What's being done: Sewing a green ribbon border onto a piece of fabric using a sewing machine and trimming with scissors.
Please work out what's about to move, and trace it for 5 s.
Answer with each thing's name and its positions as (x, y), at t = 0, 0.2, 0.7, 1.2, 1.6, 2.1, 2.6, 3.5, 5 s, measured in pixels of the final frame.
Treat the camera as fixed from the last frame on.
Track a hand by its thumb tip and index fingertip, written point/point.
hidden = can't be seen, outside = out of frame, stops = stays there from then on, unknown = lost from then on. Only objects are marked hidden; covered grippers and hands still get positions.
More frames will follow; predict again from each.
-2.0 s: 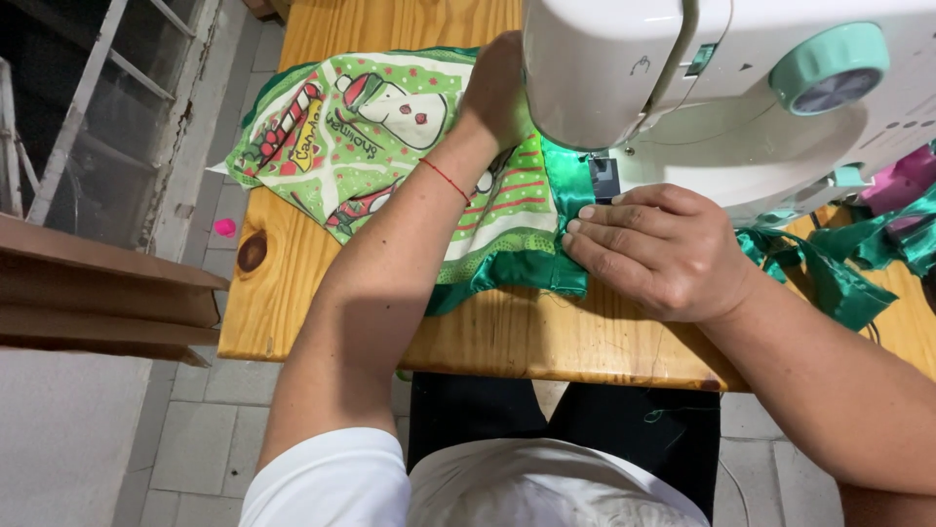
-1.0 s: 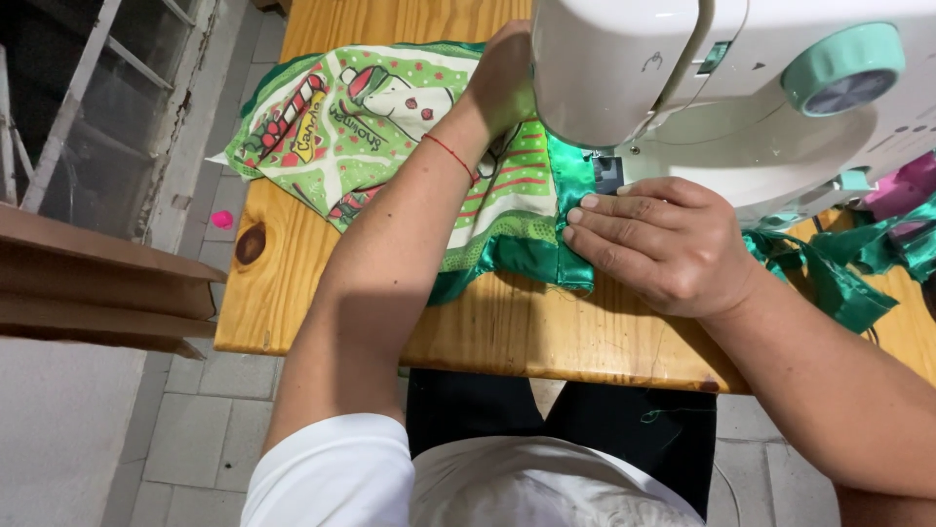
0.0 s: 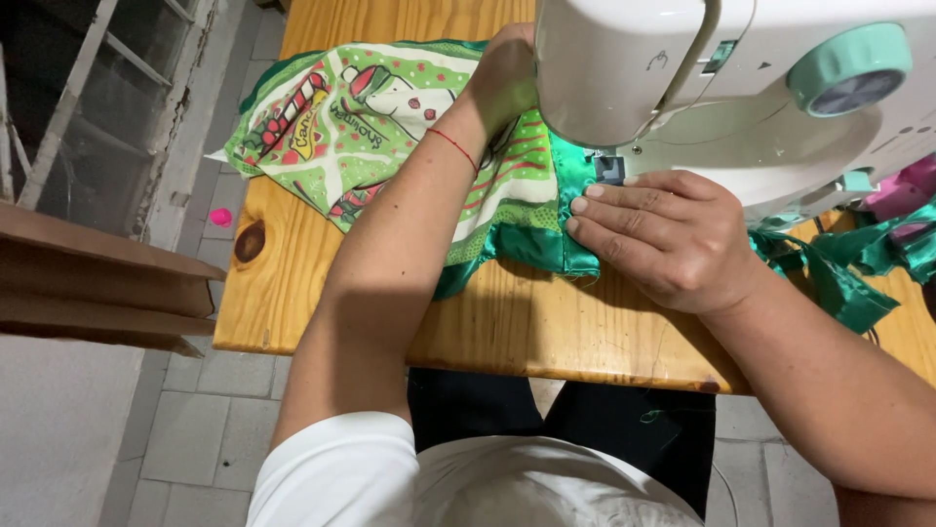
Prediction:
left hand: (549, 67)/(540, 70) (549, 70)/(542, 73) (542, 65)/(543, 71) (546, 63)/(531, 67) (546, 69)/(527, 68) (548, 74)/(531, 74) (545, 85)/(543, 81) (575, 210)/(587, 209) (529, 97)/(556, 98)
right hand: (599, 238)/(571, 228) (598, 238)/(571, 225) (603, 229)/(576, 216) (602, 218)/(578, 207) (595, 210)/(577, 204) (591, 206)/(577, 197) (595, 196)/(580, 187) (603, 208)/(592, 190) (603, 231)/(585, 220)

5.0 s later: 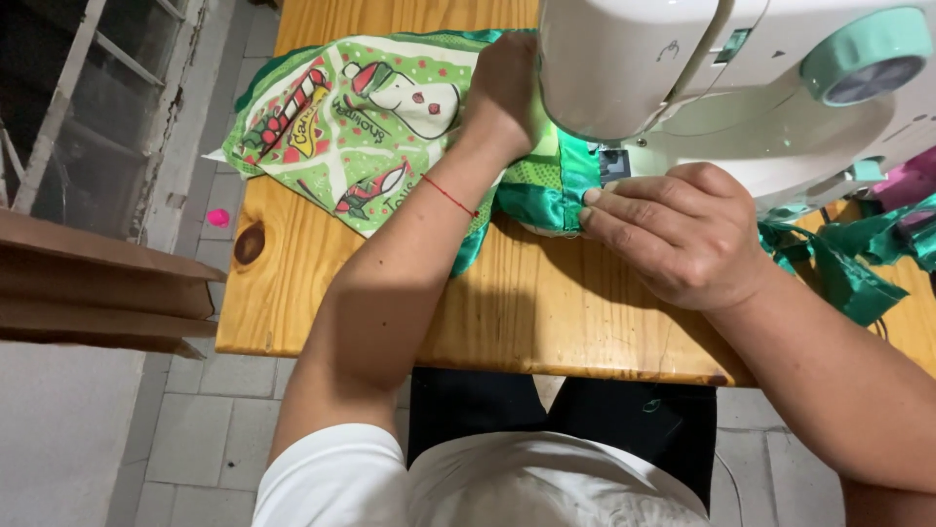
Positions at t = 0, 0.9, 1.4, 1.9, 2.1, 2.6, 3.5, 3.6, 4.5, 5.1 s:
left hand: (528, 90)/(554, 90) (530, 89)/(550, 89) (530, 82)/(546, 87) (529, 73)/(540, 84) (543, 70)/(539, 81) (551, 67)/(538, 72) (549, 61)/(536, 72) (545, 50)/(534, 59) (552, 48)/(534, 54) (541, 56)/(536, 63)
right hand: (604, 225)/(586, 214) (596, 200)/(595, 191) (600, 198)/(597, 186) (597, 191)/(598, 184) (598, 189)/(598, 183) (595, 200)/(600, 172) (593, 219)/(595, 169) (592, 219)/(595, 170) (590, 210)/(598, 161) (589, 211)/(601, 162)

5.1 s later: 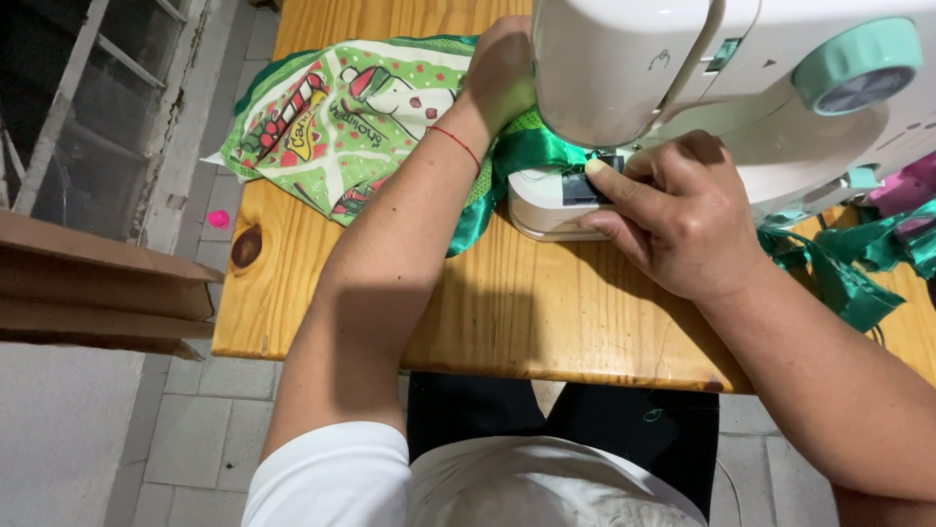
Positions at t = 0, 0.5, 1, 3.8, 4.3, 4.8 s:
left hand: (538, 61)/(533, 69) (546, 49)/(541, 62) (535, 49)/(536, 57) (568, 106)/(569, 108) (567, 101)/(568, 99) (570, 109)/(566, 96)

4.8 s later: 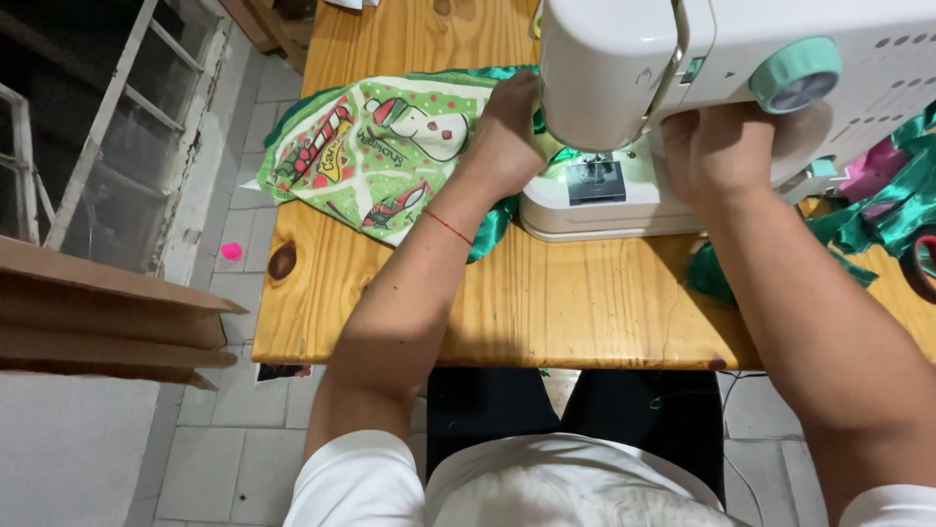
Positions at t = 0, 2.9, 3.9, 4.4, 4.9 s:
Christmas-print fabric with green satin border: (409, 158) (395, 199) (391, 203) stops
black and red handled scissors: (923, 266) (820, 367) (604, 337) (639, 330) (627, 317)
left hand: (565, 128)/(561, 117) (546, 232)/(571, 213) (541, 258)/(573, 232) (527, 236)/(554, 180) (508, 217)/(534, 183)
right hand: (702, 84)/(712, 70) (758, 421)/(765, 351) (625, 406)/(608, 365) (630, 398)/(627, 346) (621, 382)/(620, 340)

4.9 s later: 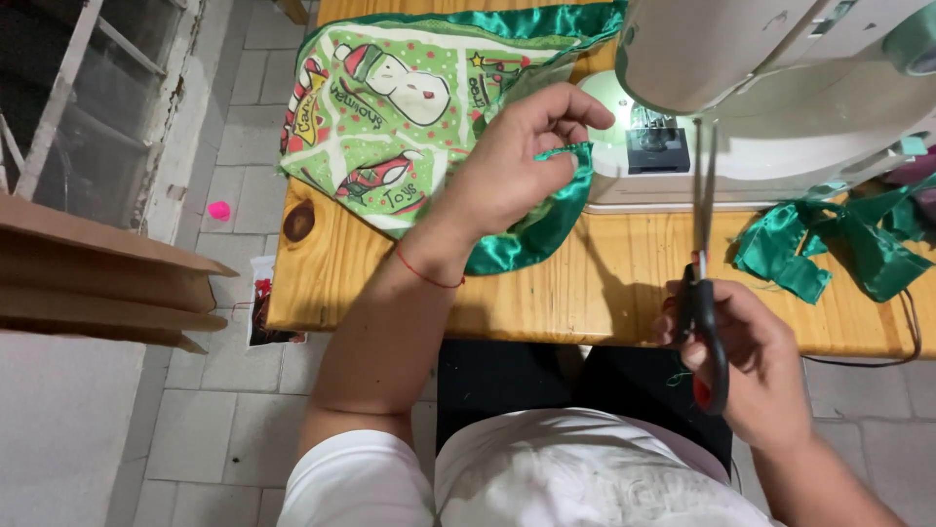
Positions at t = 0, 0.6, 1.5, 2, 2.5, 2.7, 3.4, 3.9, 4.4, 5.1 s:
black and red handled scissors: (699, 278) (634, 279) (629, 256) (629, 266) (637, 262) (665, 259) (659, 265) (670, 174) (665, 184) (652, 317)
left hand: (571, 163)/(609, 124) (576, 147)/(587, 103) (587, 160)/(601, 116) (582, 153)/(589, 99) (587, 159)/(593, 96) (580, 158)/(587, 78) (572, 148)/(582, 117) (610, 203)/(611, 180) (608, 240)/(610, 226) (595, 156)/(583, 165)
right hand: (685, 347)/(677, 304) (618, 353)/(641, 291) (615, 321)/(639, 271) (612, 337)/(636, 275) (623, 328)/(630, 283) (650, 328)/(645, 286) (655, 342)/(640, 295) (606, 255)/(658, 203) (618, 250)/(657, 210) (701, 402)/(634, 374)

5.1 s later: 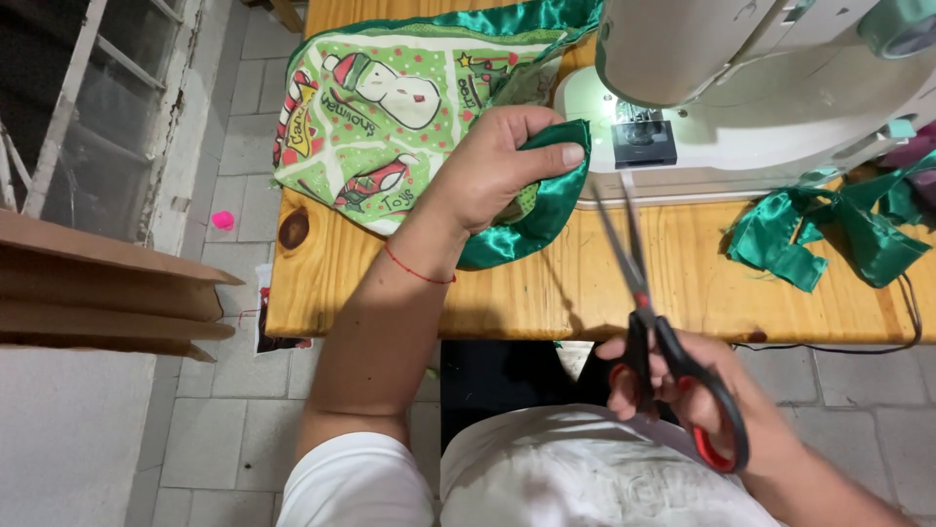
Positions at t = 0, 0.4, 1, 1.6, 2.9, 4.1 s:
black and red handled scissors: (645, 312) (640, 307) (664, 291) (639, 305) (638, 295) (624, 268)
left hand: (582, 153)/(571, 163) (583, 163)/(569, 144) (587, 168)/(576, 150) (590, 165)/(572, 149) (590, 170)/(574, 153) (599, 172)/(582, 161)
right hand: (694, 396)/(631, 369) (686, 381)/(605, 355) (687, 371)/(628, 333) (671, 386)/(610, 346) (662, 373)/(608, 339) (633, 337)/(596, 310)

